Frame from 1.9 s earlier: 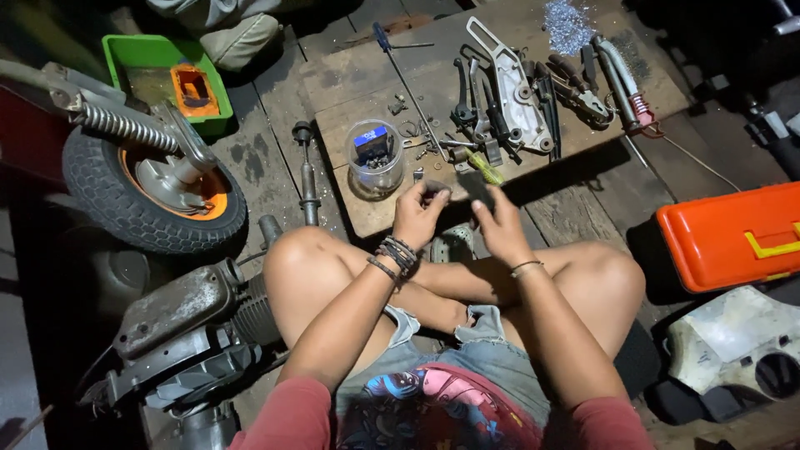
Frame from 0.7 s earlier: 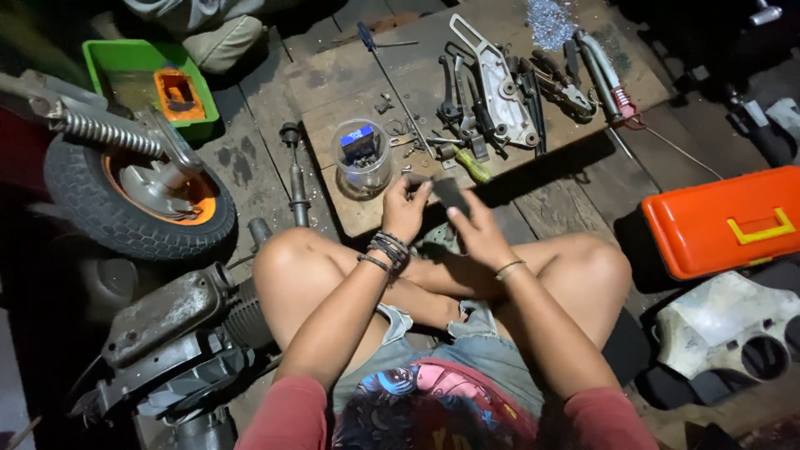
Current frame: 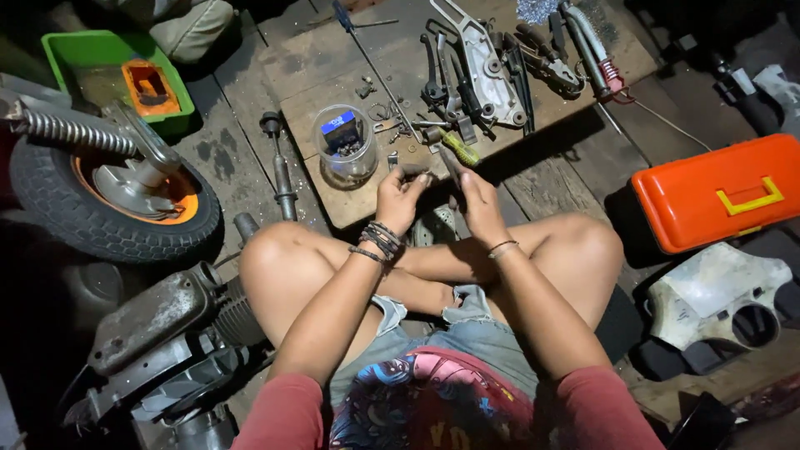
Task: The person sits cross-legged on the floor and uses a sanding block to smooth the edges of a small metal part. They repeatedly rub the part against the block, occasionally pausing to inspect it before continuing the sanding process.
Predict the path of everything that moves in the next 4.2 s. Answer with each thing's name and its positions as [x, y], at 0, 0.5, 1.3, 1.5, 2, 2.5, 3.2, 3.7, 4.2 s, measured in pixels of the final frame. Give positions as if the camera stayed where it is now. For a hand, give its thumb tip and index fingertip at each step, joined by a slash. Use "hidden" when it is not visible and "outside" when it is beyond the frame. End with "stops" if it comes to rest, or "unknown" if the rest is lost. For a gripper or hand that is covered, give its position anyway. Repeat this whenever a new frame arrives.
dark sanding block: [452, 166] [445, 172] [441, 175] [443, 170] [438, 174] stops
small metal part: [414, 172] [419, 176] [414, 176] [428, 187] [412, 178] [419, 184] [418, 184] [416, 182] [411, 178]
left hand: [424, 177]/[423, 170] [433, 183]/[429, 179] [428, 181]/[423, 174] [443, 197]/[438, 189] [424, 180]/[422, 177] [429, 185]/[431, 187] [428, 184]/[431, 189] [425, 184]/[429, 185] [422, 178]/[425, 182]
right hand: [469, 175]/[451, 167] [452, 187]/[454, 165] [445, 191]/[450, 167] stops

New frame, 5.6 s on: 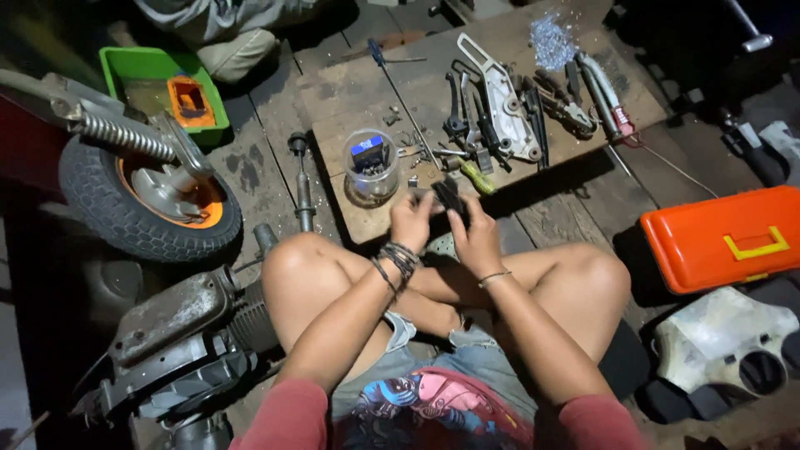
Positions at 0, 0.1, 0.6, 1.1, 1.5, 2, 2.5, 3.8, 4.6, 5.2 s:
dark sanding block: [450, 198] [451, 197] [443, 189] [463, 184] [466, 181] [468, 185] [449, 199] [451, 198] [470, 188] [455, 196]
right hand: [451, 212]/[455, 198] [450, 211]/[454, 196] [451, 213]/[448, 195] [467, 201]/[462, 190] [475, 198]/[464, 198] [471, 200]/[481, 195] [458, 217]/[456, 208] [454, 211]/[451, 220] [476, 202]/[475, 199] [461, 211]/[464, 208]

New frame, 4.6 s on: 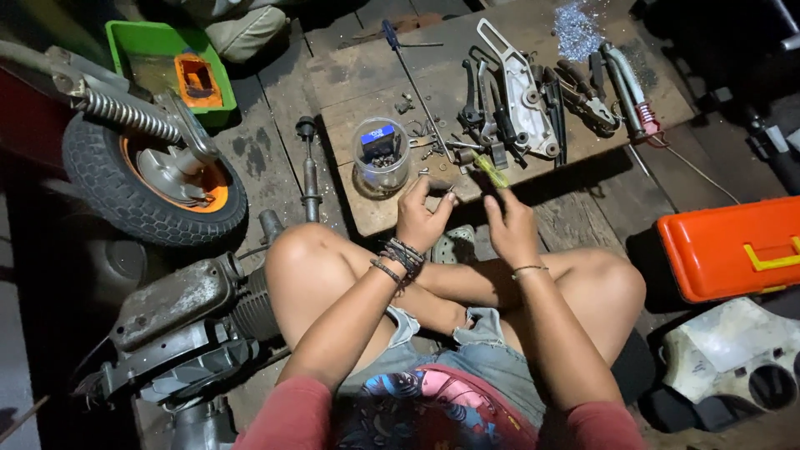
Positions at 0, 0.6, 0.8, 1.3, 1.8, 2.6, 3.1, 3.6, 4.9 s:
dark sanding block: [488, 186] [472, 193] [480, 192] [473, 192] [464, 195] [489, 182] [499, 178] [502, 179] [514, 177]
small metal part: [440, 186] [440, 189] [435, 184] [437, 187] [435, 188] [433, 181] hidden hidden [449, 162]
left hand: [451, 195]/[447, 191] [450, 195]/[448, 191] [445, 193]/[441, 186] [447, 193]/[445, 188] [447, 197]/[443, 189] [435, 186]/[436, 170] [393, 145]/[385, 139] [452, 179]/[449, 170] [458, 173]/[455, 160]
right hand: [493, 201]/[492, 198] [477, 209]/[480, 206] [481, 207]/[486, 197] [479, 205]/[483, 200] [480, 213]/[479, 203] [497, 199]/[496, 187] [504, 191]/[509, 192] [507, 194]/[511, 183] [517, 198]/[519, 187]

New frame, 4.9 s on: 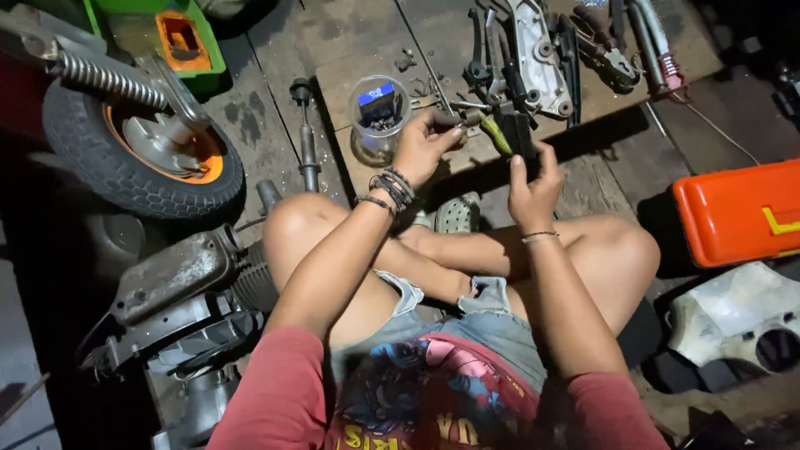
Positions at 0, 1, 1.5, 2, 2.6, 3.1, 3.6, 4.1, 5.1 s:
dark sanding block: [518, 135] [499, 149] [478, 149] [493, 141] [490, 143] [505, 138] [472, 150] [469, 152] [475, 157]
small metal part: [448, 121] [467, 160] [447, 141] [442, 137] [446, 137] [443, 132] [447, 140] [448, 154] [454, 164]
left hand: [458, 132]/[455, 119] [471, 169]/[473, 162] [455, 149]/[455, 145] [447, 143]/[447, 138] [455, 145]/[457, 142] [450, 139]/[454, 140] [444, 135]/[448, 147] [442, 143]/[451, 152] [452, 144]/[460, 156]
right hand: [520, 158]/[522, 146] [482, 162]/[491, 170] [486, 163]/[484, 162] [499, 158]/[500, 156] [494, 161]/[502, 156] [516, 158]/[515, 148] [492, 168]/[485, 151] [489, 166]/[485, 148] [494, 171]/[490, 152]

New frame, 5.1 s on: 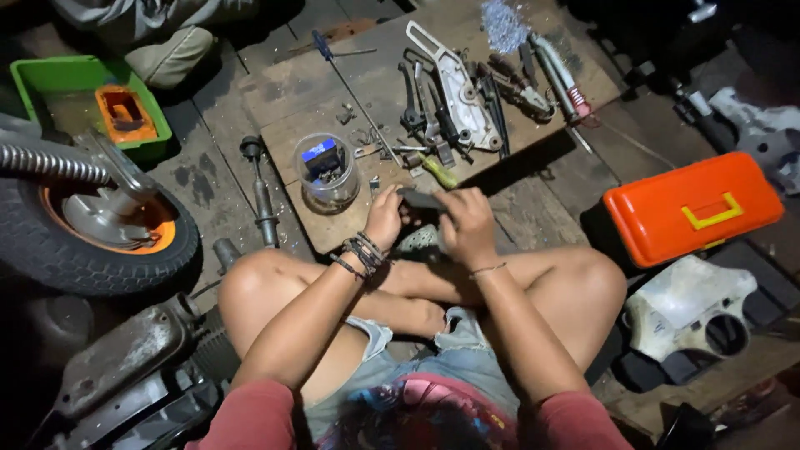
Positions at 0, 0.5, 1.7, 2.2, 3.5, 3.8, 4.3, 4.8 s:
dark sanding block: [422, 200] [433, 191] [445, 186] [434, 185] [436, 192] stops
small metal part: [405, 207] [399, 196] [397, 186] [399, 182] [425, 206] [419, 203] hidden hidden
left hand: [400, 189]/[409, 199] [392, 185]/[401, 197] [391, 188]/[397, 201] [390, 178]/[397, 199] [424, 215]/[424, 223] [416, 210]/[421, 218] [409, 202]/[410, 217] [416, 206]/[414, 222]
right hand: [442, 212]/[436, 195] [456, 203]/[452, 187] [460, 200]/[451, 190] [453, 200]/[443, 190] [440, 204]/[444, 186] [437, 207]/[441, 189] stops

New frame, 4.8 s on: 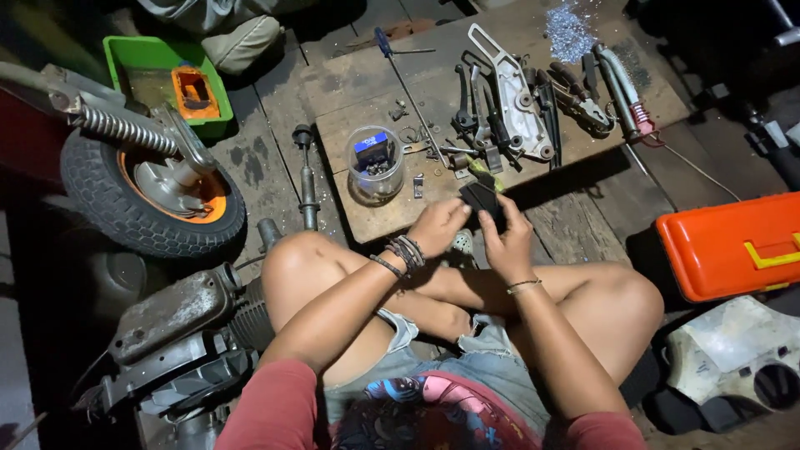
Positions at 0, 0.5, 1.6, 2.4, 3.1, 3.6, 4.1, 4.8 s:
dark sanding block: [480, 199] [482, 197] [478, 204] [479, 202] [473, 195] [471, 192] [501, 193] [468, 204]
left hand: [464, 209]/[459, 225] [463, 201]/[462, 219] [468, 218]/[459, 226] [467, 215]/[460, 219] [465, 214]/[458, 217] [456, 201]/[456, 201] [454, 196]/[453, 197] [465, 218]/[458, 218]
right hand: [486, 213]/[489, 196] [485, 214]/[489, 199] [484, 216]/[488, 204] [484, 214]/[489, 202] [477, 207]/[479, 197] [476, 206]/[480, 195] [506, 210]/[506, 200] [479, 217]/[476, 207]

